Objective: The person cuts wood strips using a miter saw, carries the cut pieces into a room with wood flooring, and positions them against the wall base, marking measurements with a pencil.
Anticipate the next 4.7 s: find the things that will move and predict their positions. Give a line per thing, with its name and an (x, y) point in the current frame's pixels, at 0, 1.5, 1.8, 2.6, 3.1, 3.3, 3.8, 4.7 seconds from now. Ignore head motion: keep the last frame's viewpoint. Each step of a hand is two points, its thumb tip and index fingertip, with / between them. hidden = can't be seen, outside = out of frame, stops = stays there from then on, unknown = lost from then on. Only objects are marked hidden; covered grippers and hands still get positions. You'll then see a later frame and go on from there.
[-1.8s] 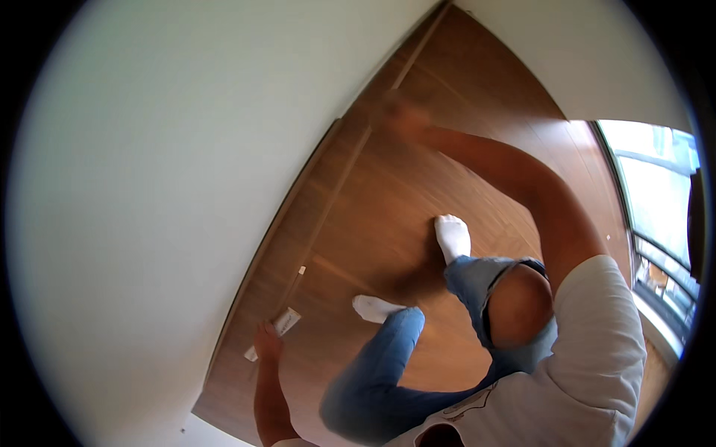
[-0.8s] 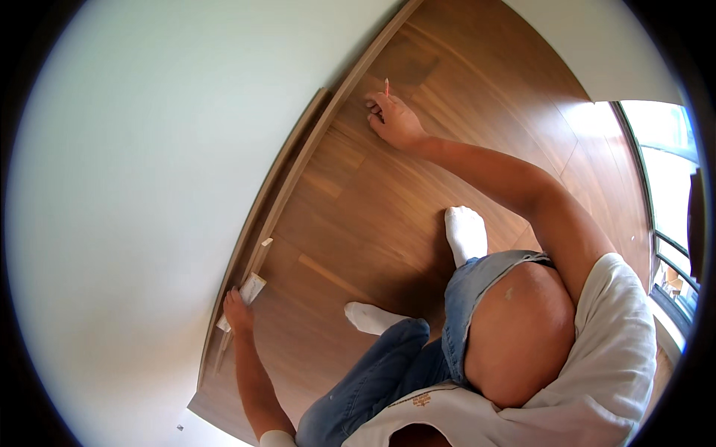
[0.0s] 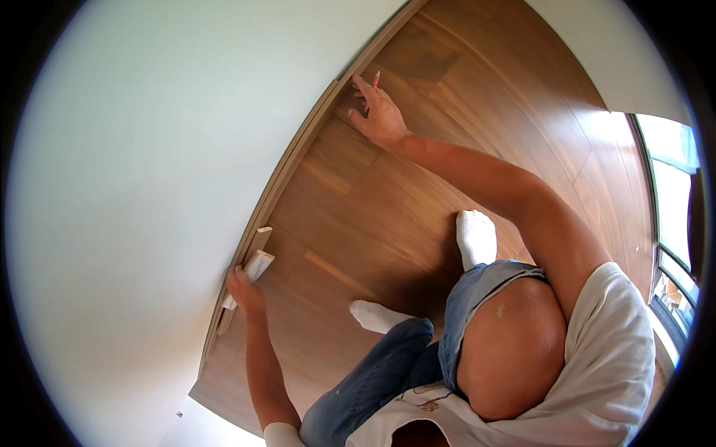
long wood baseboard strip: (294, 159) (297, 148) (302, 144) (302, 143) (302, 143) (300, 143) (299, 146) (270, 168)
short baseboard piece with white back: (247, 279) (291, 225) (295, 224) (295, 224) (296, 223) (296, 224) (296, 223) (281, 231)
red pencil: (375, 85) (378, 69) (353, 82) (354, 83) (355, 82) (356, 83) (370, 107) (416, 143)
left hand: (252, 280)/(239, 265) (297, 226)/(283, 192) (301, 225)/(284, 191) unknown
right hand: (353, 113)/(360, 78) (363, 69)/(356, 72) (346, 89)/(343, 83) (346, 88)/(350, 83) (346, 89)/(350, 84) (346, 87)/(350, 83) (360, 113)/(368, 113) (405, 143)/(413, 144)

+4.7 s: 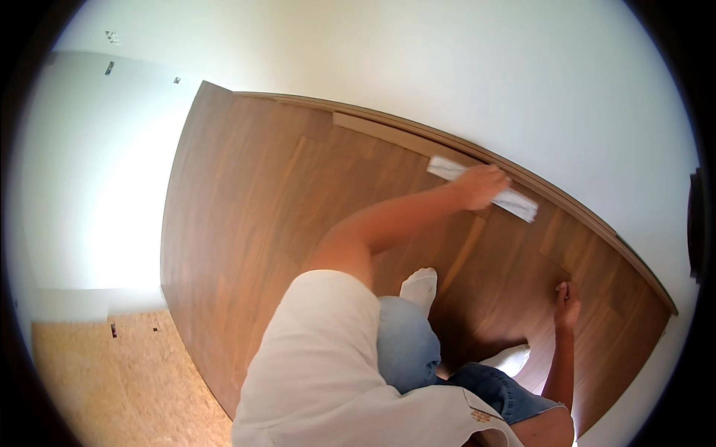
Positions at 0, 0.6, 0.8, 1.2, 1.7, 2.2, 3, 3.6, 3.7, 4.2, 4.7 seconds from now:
short baseboard piece with white back: (483, 188) (418, 165) (419, 163) (422, 160) (428, 168) (454, 176) (483, 201) (569, 332) (569, 356) (560, 415) (583, 428)
medium-length wood baseboard strip: (403, 139) (417, 144) (418, 145) (413, 148) (419, 151) (445, 150) (482, 219) (539, 267) (549, 277) stops
red pencil: (565, 292) (559, 289) (558, 289) (560, 290) (564, 285) hidden hidden (529, 369) hidden hidden hidden
left hand: (489, 195)/(504, 184) (412, 170)/(432, 159) (412, 169)/(430, 157) (419, 169)/(438, 153) (432, 168)/(450, 156) (458, 182)/(483, 171) (470, 205)/(486, 191) (607, 312)/(612, 307) (600, 325)/(605, 322) (553, 398)/(564, 393) (568, 420)/(574, 415)
right hand: (565, 284)/(562, 289) (557, 283)/(559, 288) (556, 284)/(557, 289) (559, 282)/(560, 286) (562, 278)/(563, 284) (539, 246)/(544, 236) (517, 248)/(516, 244) (523, 368)/(529, 367) (526, 394)/(533, 392) (556, 433)/(561, 436) (579, 431)/(582, 432)

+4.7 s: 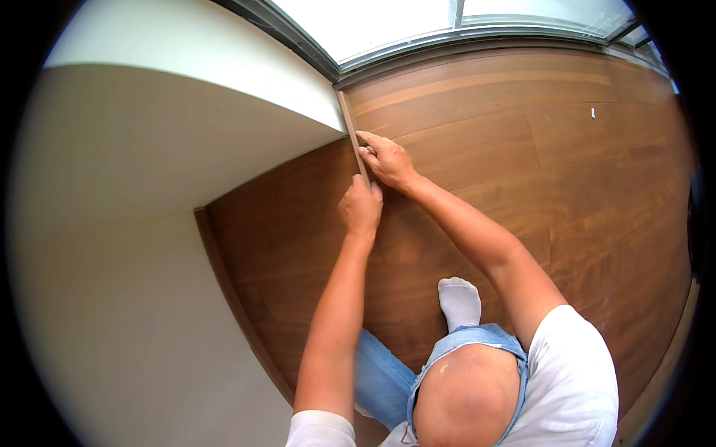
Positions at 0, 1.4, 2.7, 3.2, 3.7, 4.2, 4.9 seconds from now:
short baseboard piece with white back: (357, 143) (342, 125) stops
red pencil: hidden hidden (366, 111) (360, 127) (356, 125) (356, 125) (372, 118)
left hand: (375, 184)/(364, 187) (357, 151)/(349, 165) (356, 147)/(352, 161) stops
right hand: (362, 150)/(360, 132) (341, 121)/(341, 98) (367, 106)/(356, 107) (346, 131)/(349, 129) (344, 131)/(348, 128) (344, 130)/(347, 128) (360, 123)/(362, 123)

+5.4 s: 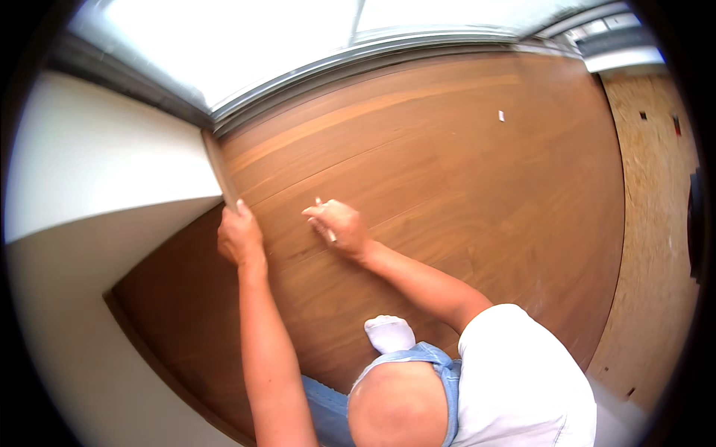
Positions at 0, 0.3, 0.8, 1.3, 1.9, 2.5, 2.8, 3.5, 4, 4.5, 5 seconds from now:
short baseboard piece with white back: (225, 181) (226, 177) (232, 313) (306, 444) (312, 443) (308, 436) (298, 441) (295, 431) (314, 421) stops
medium-length wood baseboard strip: outside outside outside outside outside outside outside (252, 355) (151, 264) (158, 295) (156, 294)
red pencil: (326, 220) (326, 221) (332, 213) (338, 182) (291, 290) (255, 389) (269, 415) (376, 368) (268, 237) (247, 245) (251, 244)
left hand: (243, 200)/(239, 212) (243, 202)/(237, 211) (230, 345)/(222, 340) outside outside (317, 443)/(304, 443) (311, 443)/(297, 445) (288, 431)/(274, 438) (322, 432)/(307, 432) stops
right hand: (315, 220)/(313, 214) (316, 220)/(317, 217) (319, 205)/(312, 200) (325, 186)/(321, 174) (281, 262)/(274, 258) (271, 396)/(263, 385) (286, 419)/(275, 413) (355, 364)/(349, 359) (256, 247)/(248, 237) (229, 260)/(233, 241) (231, 261)/(229, 247)

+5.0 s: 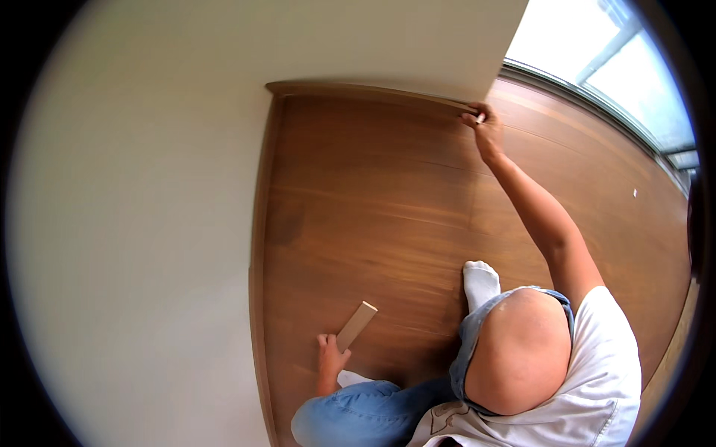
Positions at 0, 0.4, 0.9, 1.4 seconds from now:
short baseboard piece with white back: (351, 331) (346, 327) (327, 301) (330, 320)
medium-length wood baseboard strip: (380, 95) (378, 137) (345, 276) (333, 307)
red pencil: (481, 116) (514, 142) (456, 175) (407, 210)
left hand: (347, 352)/(334, 341) (338, 342)/(325, 328) (317, 317)/(301, 296) (324, 338)/(309, 325)
right hand: (458, 118)/(465, 109) (498, 141)/(497, 133) (442, 186)/(439, 178) (397, 223)/(394, 215)

